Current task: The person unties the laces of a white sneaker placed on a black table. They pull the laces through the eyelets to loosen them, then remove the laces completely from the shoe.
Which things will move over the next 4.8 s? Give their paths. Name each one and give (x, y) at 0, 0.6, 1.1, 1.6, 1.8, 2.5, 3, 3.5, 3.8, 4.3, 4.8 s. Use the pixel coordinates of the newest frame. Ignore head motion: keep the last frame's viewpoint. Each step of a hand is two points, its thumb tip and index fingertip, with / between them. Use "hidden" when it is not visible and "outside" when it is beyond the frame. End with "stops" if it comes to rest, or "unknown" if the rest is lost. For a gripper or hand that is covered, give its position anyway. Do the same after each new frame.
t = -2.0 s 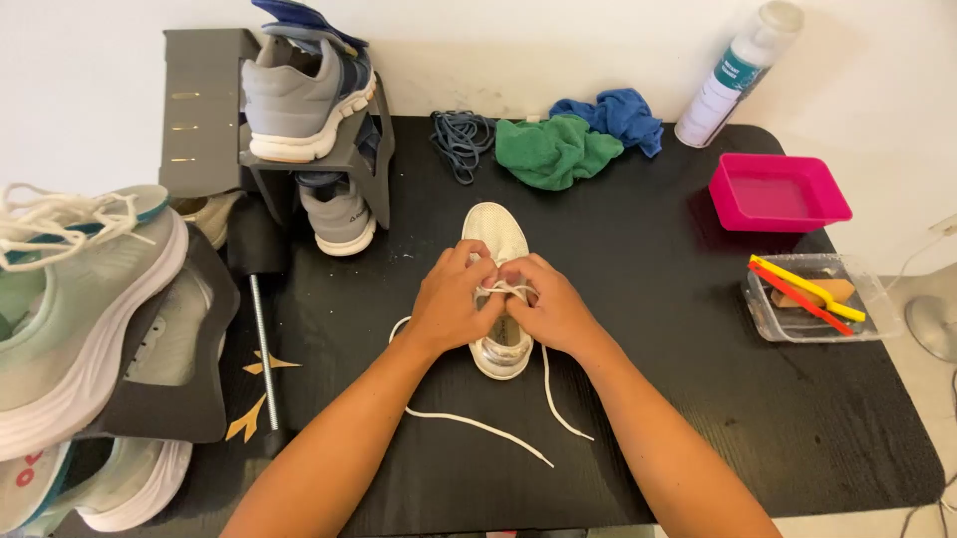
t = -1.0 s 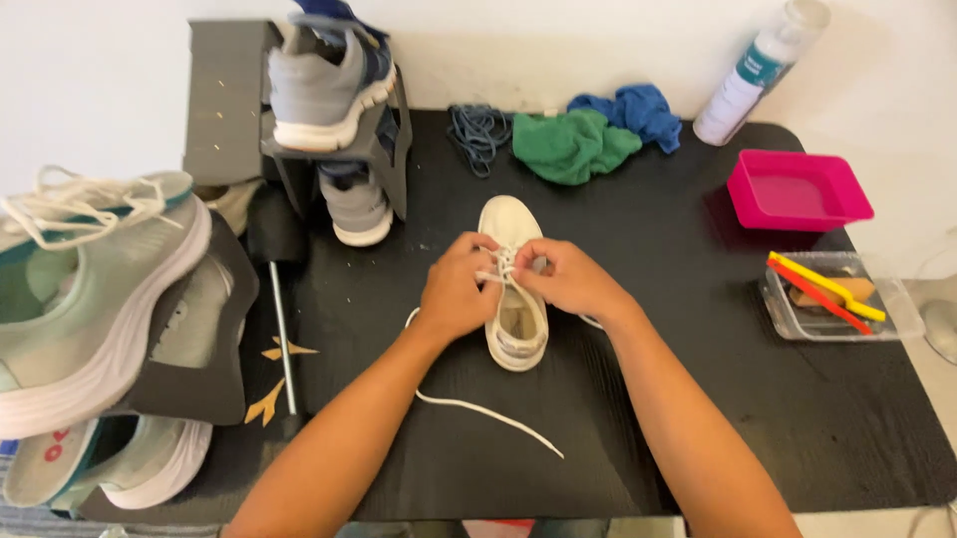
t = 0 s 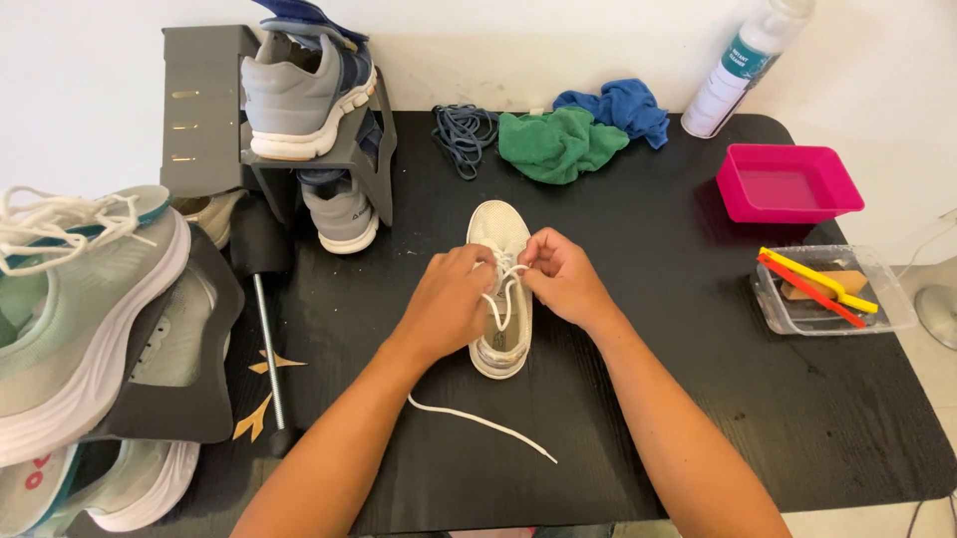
white shoelace: (502, 279) (483, 279) (501, 273) (496, 277) (503, 280) (499, 274) (509, 265) (504, 274) (502, 276) (531, 266) (497, 276)
left hand: (478, 292)/(482, 293) (430, 244)/(440, 250) (505, 309)/(466, 286) (495, 296)/(481, 300) (493, 293)/(482, 299) (490, 292)/(482, 300) (490, 291)/(482, 300) (491, 292)/(482, 299) (492, 294)/(482, 298) (487, 291)/(479, 294) (480, 287)/(478, 291)
right hand: (522, 274)/(529, 260) (524, 278)/(519, 262) (527, 261)/(523, 258) (513, 275)/(507, 259) (516, 283)/(512, 281) (511, 289)/(501, 272) (526, 258)/(529, 253) (517, 277)/(512, 267) (509, 280)/(508, 281) (615, 238)/(626, 249) (508, 281)/(503, 281)

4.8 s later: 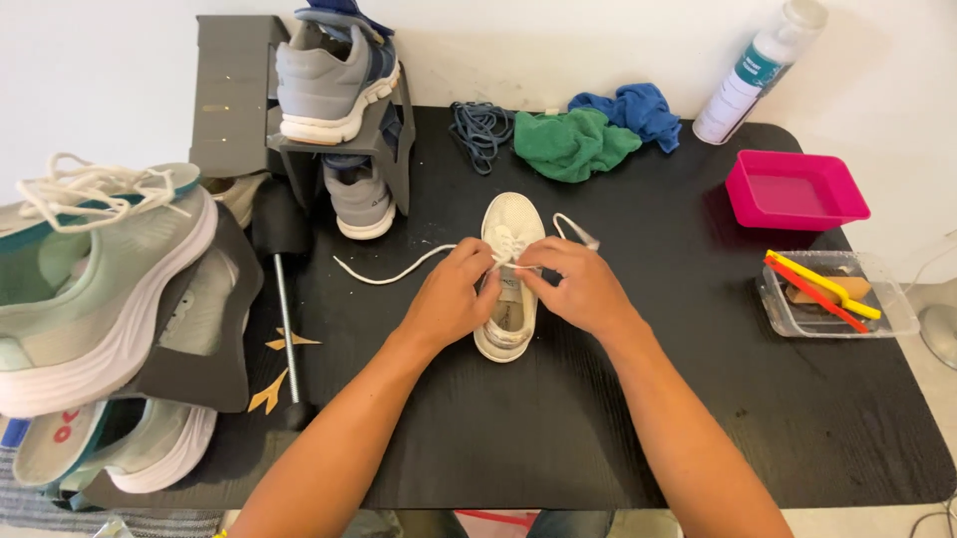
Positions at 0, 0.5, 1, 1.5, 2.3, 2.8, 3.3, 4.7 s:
white sneaker: (508, 278) (503, 277) (516, 305) (518, 297) (535, 286) (531, 288) stops
white shoelace: (511, 265) (547, 276) (522, 279) (518, 291) (533, 271) (533, 274) (523, 273) (526, 281)
left hand: (494, 275)/(492, 278) (480, 266)/(485, 265) (491, 261)/(491, 266) (510, 327)/(490, 300) (462, 224)/(458, 214) (474, 238)/(474, 216) (466, 228)/(466, 211) (507, 268)/(516, 262)
right hand: (522, 270)/(517, 269) (582, 267)/(577, 272) (538, 297)/(525, 273) (532, 290)/(539, 265) (554, 289)/(588, 303) (549, 302)/(565, 265) (549, 292)/(563, 252) (540, 293)/(549, 272)

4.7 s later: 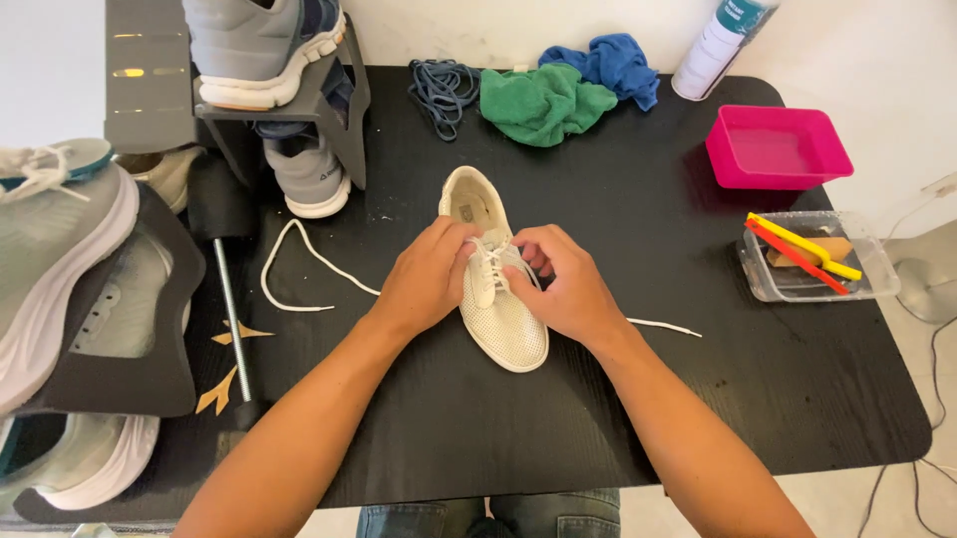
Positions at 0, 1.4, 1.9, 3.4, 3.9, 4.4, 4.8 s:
right hand: (507, 271)/(516, 248) (497, 268)/(508, 258) (528, 261)/(540, 254) (510, 261)/(508, 256) (558, 236)/(560, 212) (505, 270)/(498, 262) (544, 244)/(546, 248)

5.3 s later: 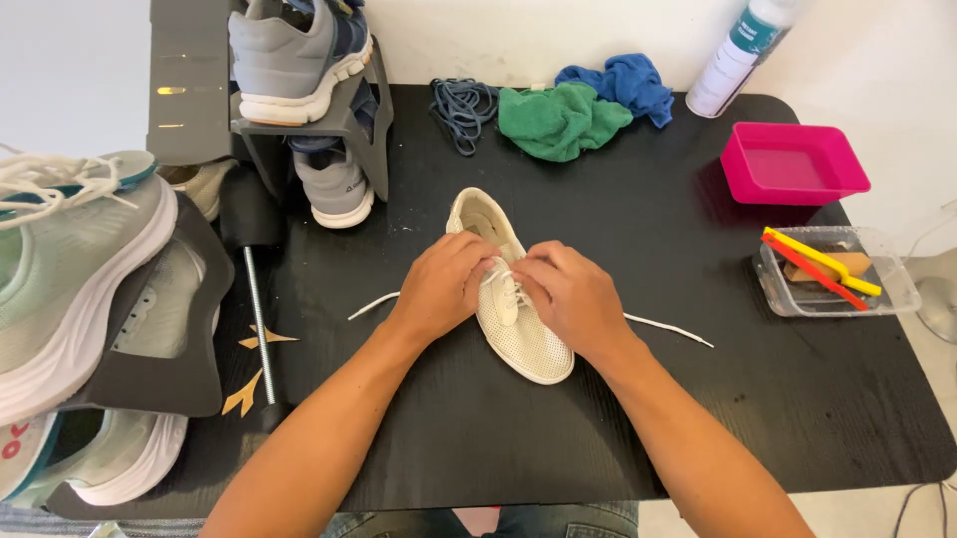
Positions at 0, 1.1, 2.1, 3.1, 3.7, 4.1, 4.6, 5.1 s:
white shoelace: (507, 276) (516, 276) (519, 274) (541, 267) (541, 270) (536, 269) (533, 276) (529, 281)
left hand: (493, 261)/(495, 258) (491, 259)/(496, 258) (493, 260)/(496, 259) (491, 259)/(496, 259) (500, 277)/(498, 266) (503, 281)/(509, 274) (504, 280)/(502, 279) (511, 279)/(507, 269)
right hand: (520, 276)/(517, 270) (530, 271)/(547, 289) (526, 274)/(532, 275) (629, 246)/(630, 252) (560, 265)/(558, 234) (549, 272)/(553, 272) (513, 277)/(517, 264) (514, 281)/(521, 279)

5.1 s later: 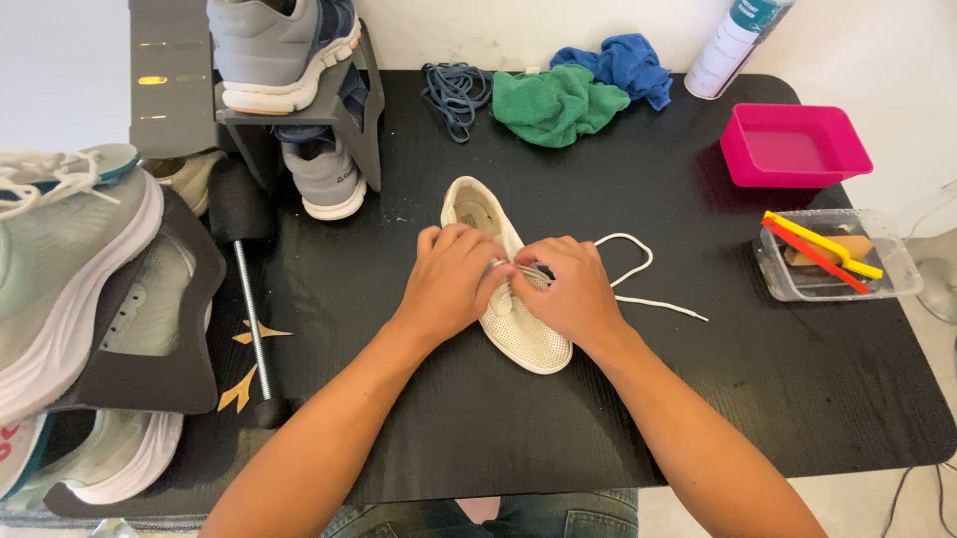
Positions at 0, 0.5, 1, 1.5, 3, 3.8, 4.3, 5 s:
white shoelace: (525, 271) (527, 270) (513, 262) (507, 265) (511, 280) (500, 263) (516, 289) (500, 274)
left hand: (507, 269)/(502, 259) (481, 247)/(477, 249) (491, 272)/(501, 264) (502, 283)/(496, 249) (501, 282)/(497, 276) (448, 234)/(452, 236) (508, 283)/(514, 271) (454, 237)/(456, 255)
right hand: (510, 271)/(517, 269) (542, 244)/(556, 268) (500, 271)/(505, 248) (516, 270)/(524, 269) (519, 284)/(519, 276) (525, 279)/(528, 270) stops

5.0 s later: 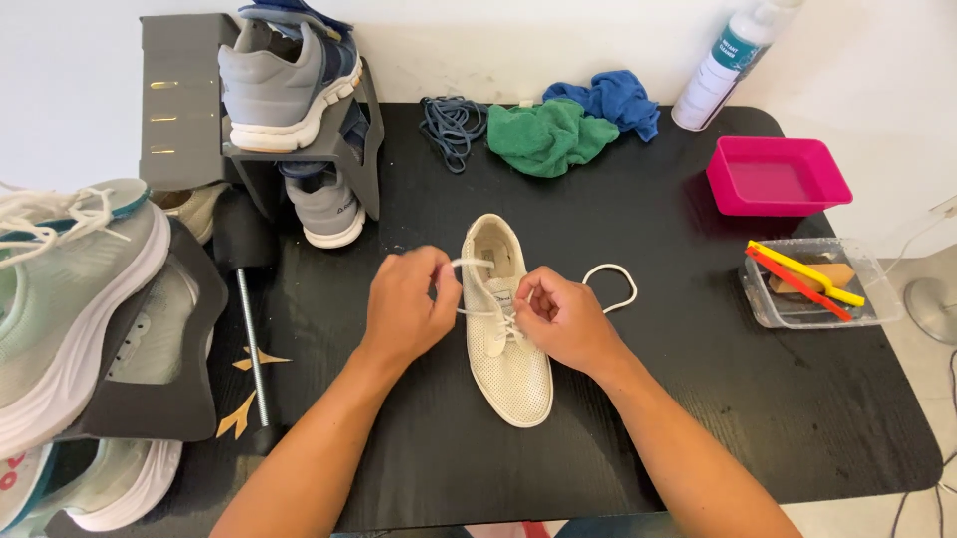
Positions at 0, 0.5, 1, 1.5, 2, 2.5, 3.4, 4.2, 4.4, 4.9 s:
white shoelace: (492, 302) (514, 315) (498, 314) (505, 315) (506, 317) (510, 322) (521, 337) (504, 317) (501, 309) (538, 319)
left hand: (448, 267)/(450, 283) (493, 319)/(504, 280) (490, 313)/(485, 310) (484, 299)/(479, 311) (508, 339)/(504, 291) (505, 332)/(508, 286) (500, 317)/(517, 290) (496, 316)/(507, 291) (501, 315)/(504, 292) (503, 316)/(495, 311)
right hand: (519, 309)/(523, 300) (541, 314)/(525, 289) (510, 329)/(494, 305) (514, 319)/(521, 314) (518, 321)/(518, 323) (507, 339)/(522, 338) (540, 347)/(537, 359) (506, 328)/(501, 315) (513, 308)/(501, 306) (561, 267)/(554, 279)

